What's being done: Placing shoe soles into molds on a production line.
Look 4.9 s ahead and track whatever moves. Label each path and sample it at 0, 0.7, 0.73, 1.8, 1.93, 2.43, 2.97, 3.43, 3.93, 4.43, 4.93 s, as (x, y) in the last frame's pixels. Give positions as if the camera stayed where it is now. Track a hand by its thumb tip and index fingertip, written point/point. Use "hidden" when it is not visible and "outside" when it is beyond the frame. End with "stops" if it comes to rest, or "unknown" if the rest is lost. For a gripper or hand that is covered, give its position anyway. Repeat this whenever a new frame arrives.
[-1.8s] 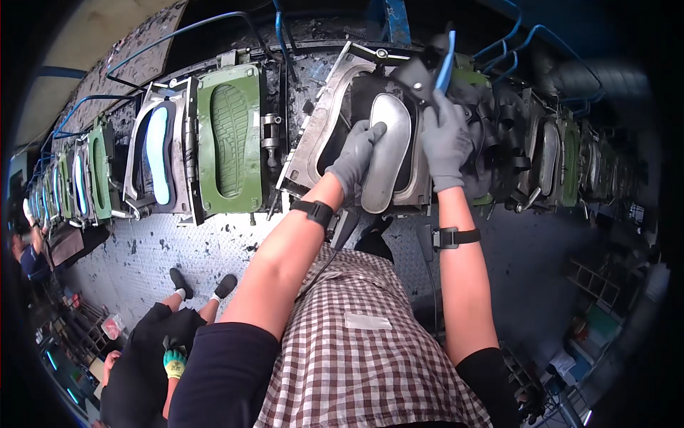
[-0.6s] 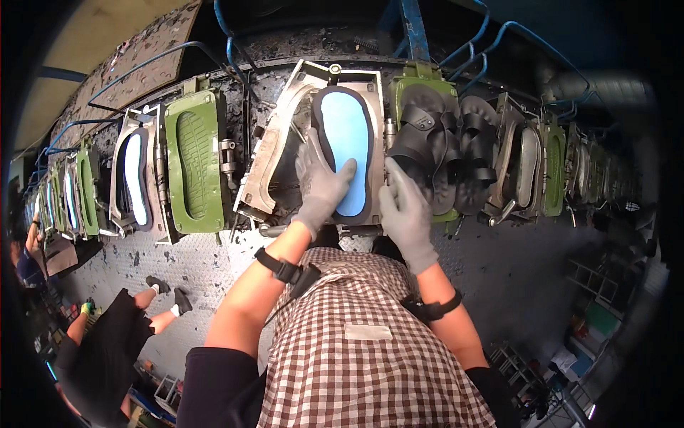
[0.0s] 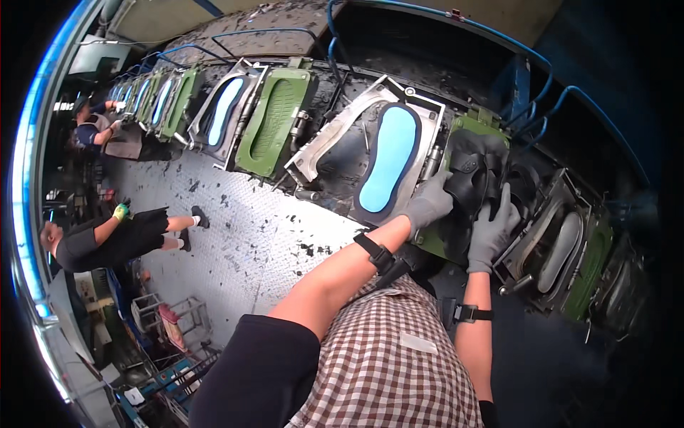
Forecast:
black sandal upper with blue insole: (468, 182) (551, 239) (561, 247) (575, 237) (568, 242) (551, 267) (571, 255) (574, 261) stops
black sandal upper with blue insole: (513, 198) (588, 250) (587, 261) (593, 274) (593, 274) (593, 274) (593, 274) (611, 295) (629, 312) (626, 285) (610, 307)
black sandal upper with blue insole: hidden hidden hidden (601, 274) (601, 274) (601, 274) (601, 274) (626, 296) (645, 314) stops
silver metal foot form: (560, 251) (560, 251) (560, 251) (531, 285) (533, 285) hidden hidden hidden hidden hidden hidden
silver metal foot form: hidden (621, 289) (621, 289) (621, 289) (621, 289) (621, 289) (621, 289) (621, 289) (614, 284) (596, 311) hidden
left hand: (449, 194)/(450, 177) (514, 238)/(518, 219) (527, 245)/(532, 225) (546, 266)/(540, 249) (534, 270)/(528, 257) (557, 248)/(550, 239) (564, 273)/(562, 234) (605, 292)/(614, 265) (624, 284)/(618, 270) (611, 285)/(607, 288) (620, 296)/(615, 279)
right hand: (487, 207)/(510, 188) (591, 273)/(601, 259) (593, 280)/(603, 266) (556, 258)/(562, 238) (540, 274)/(540, 261) (548, 272)/(554, 262) (588, 295)/(600, 280) (625, 309)/(632, 304) (620, 329)/(619, 323) (613, 311)/(616, 299) (606, 310)/(607, 299)

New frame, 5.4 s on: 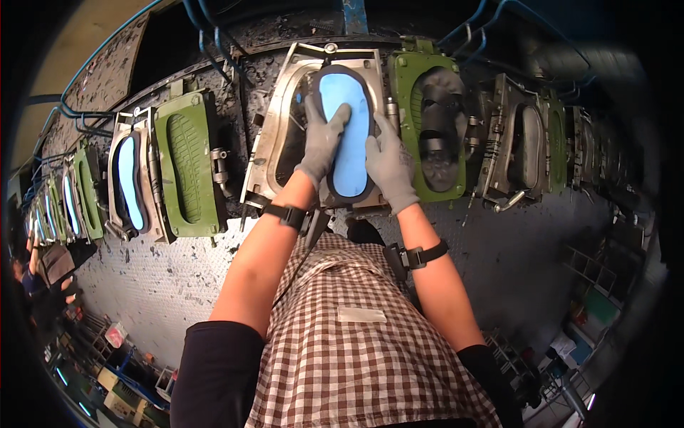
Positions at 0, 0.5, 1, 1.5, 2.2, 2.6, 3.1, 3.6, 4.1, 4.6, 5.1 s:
black sandal upper with blue insole: (440, 128) (511, 128) (577, 157) (580, 132) (548, 123) (531, 158) (533, 161) (539, 136) (536, 145) stops
silver metal foot form: (531, 148) (531, 148) (531, 148) (524, 145) (518, 167) hidden hidden hidden hidden hidden hidden
hinged metal mold frame with handle: (502, 141) (502, 141) (502, 141) (502, 141) (502, 141) (502, 141) (502, 141) (502, 141) (486, 137) (528, 149) (526, 151)
left hand: (352, 108)/(320, 95) (480, 138)/(478, 94) (527, 208)/(519, 207) (524, 137)/(512, 132) (526, 179)/(509, 162) (515, 196)/(509, 184) (526, 142)/(515, 137) (524, 140)/(514, 119) (477, 222)/(477, 214) (528, 219)/(525, 210) (529, 219)/(516, 217)
right hand: (372, 138)/(379, 115) (486, 167)/(494, 157) (571, 174)/(569, 169) (573, 131)/(568, 125) (521, 149)/(516, 140) (528, 204)/(521, 194) (523, 163)/(524, 145) (541, 133)/(539, 117) (517, 128)/(512, 123) (540, 110)/(541, 96) (537, 165)/(531, 142)

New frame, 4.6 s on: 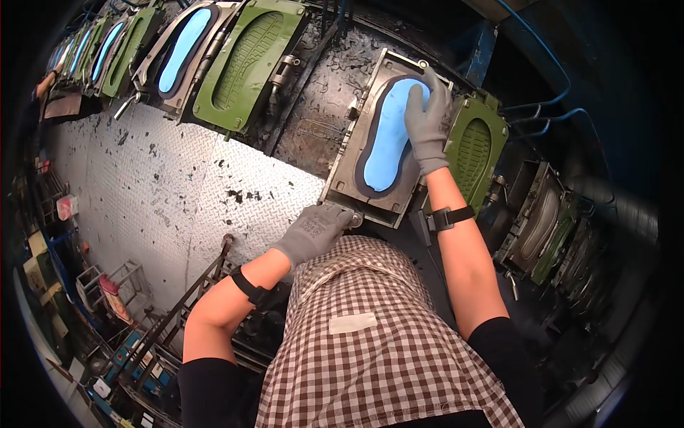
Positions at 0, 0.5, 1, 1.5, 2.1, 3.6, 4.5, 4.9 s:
left hand: (347, 232)/(352, 220) (348, 231)/(337, 223) (366, 223)/(366, 229) (338, 217)/(344, 214) (323, 69)/(323, 66) (490, 406)/(493, 405) outside (448, 424)/(445, 421)
right hand: (416, 87)/(423, 69) (364, 146)/(369, 112) (361, 169)/(363, 138) (377, 117)/(383, 94) (383, 65)/(390, 62) outside outside outside

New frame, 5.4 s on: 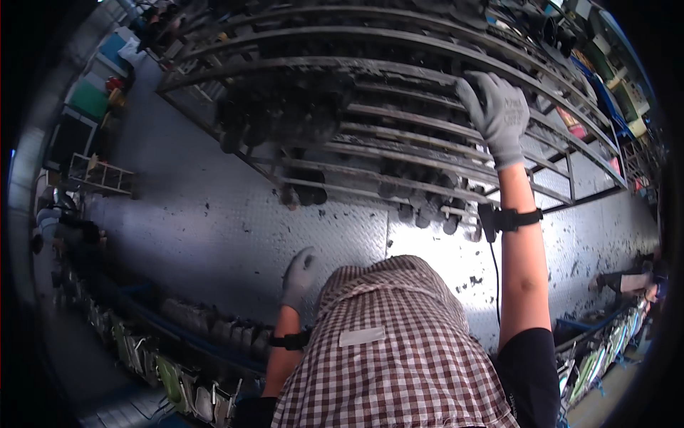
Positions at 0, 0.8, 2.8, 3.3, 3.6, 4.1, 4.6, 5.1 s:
bunch of black sandal uppers: (401, 193) (401, 193) (401, 193) (441, 223) (447, 193) (409, 280) (344, 340) (253, 312)
bunch of black sandal uppers: (438, 205) (438, 205) (438, 205) (470, 239) (474, 213) (423, 258) (339, 311) outside
left hand: (314, 257)/(311, 247) (334, 293)/(331, 282) (310, 199)/(302, 196) (422, 248)/(412, 237) (429, 221)/(429, 218) (376, 282)/(373, 278) (327, 357)/(323, 352) (240, 343)/(241, 337)
right hand: (457, 85)/(471, 77) (506, 139)/(512, 133) (358, 207)/(355, 202) (460, 245)/(468, 246) (449, 229)/(446, 225) (411, 268)/(409, 271) (345, 319)/(335, 308) (426, 69)/(456, 52)

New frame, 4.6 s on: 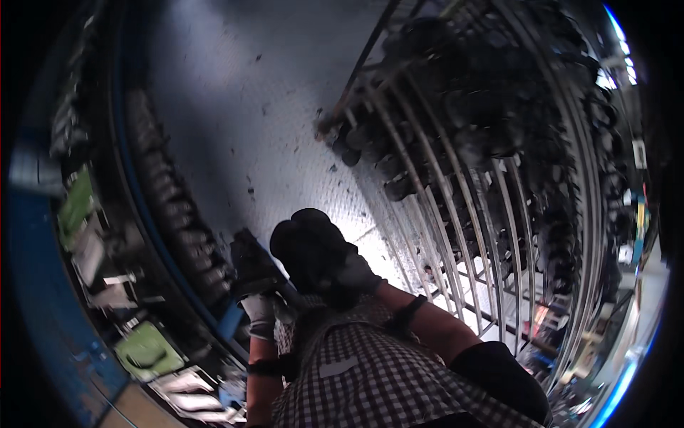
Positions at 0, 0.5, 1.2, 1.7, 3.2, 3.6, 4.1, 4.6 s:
bunch of black sandal uppers: (256, 273) (219, 186) (226, 227) (235, 255) (297, 181) (220, 221) (130, 236) (128, 90)
bunch of black sandal uppers: (315, 255) (607, 169) (586, 195) (596, 191) (594, 206) (507, 90) outside outside
left hand: (260, 282)/(259, 273) (210, 195)/(215, 190) (230, 220)/(236, 213) (270, 173)/(270, 167) (315, 160)/(304, 157) (203, 221)/(204, 221) (129, 245)/(131, 233) (118, 113)/(121, 106)
right hand: (337, 270)/(332, 252) (588, 219)/(591, 224) (597, 209)/(599, 213) (603, 204)/(598, 209) (599, 229)/(597, 223) (575, 98)/(589, 95) outside outside

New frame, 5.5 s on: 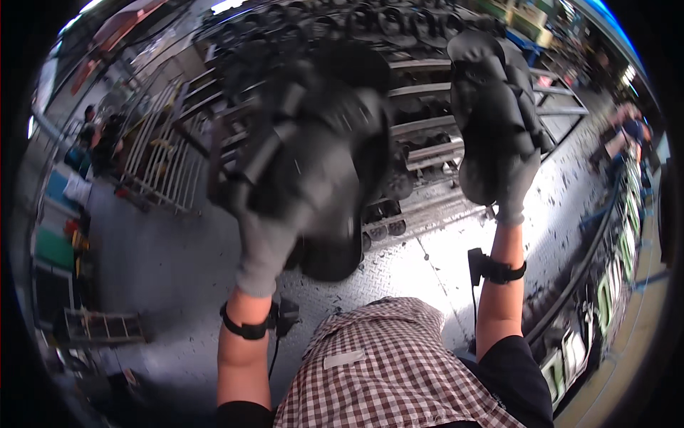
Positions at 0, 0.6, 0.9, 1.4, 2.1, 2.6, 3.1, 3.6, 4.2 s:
bunch of black sandal uppers: (312, 160) (395, 291) (426, 282) (378, 286) (342, 316) (345, 319) (342, 328) (340, 334) (349, 348)
bunch of black sandal uppers: (495, 112) (477, 267) (478, 280) (451, 265) (440, 262) (442, 269) (445, 268) (446, 269) (430, 256)
left hand: (282, 194)/(278, 151) (396, 275)/(402, 275) (429, 276)/(431, 277) (379, 275)/(379, 278) (338, 311)/(337, 314) (341, 308)/(341, 311) (336, 320)/(338, 324) (341, 335)/(339, 336) (343, 350)/(345, 350)
right hand: (504, 138)/(510, 125) (483, 261)/(487, 261) (483, 274)/(489, 277) (455, 258)/(459, 256) (442, 257)/(444, 256) (445, 263)/(446, 264) (449, 261)/(448, 264) (447, 265)/(448, 267) (416, 262)/(414, 259)

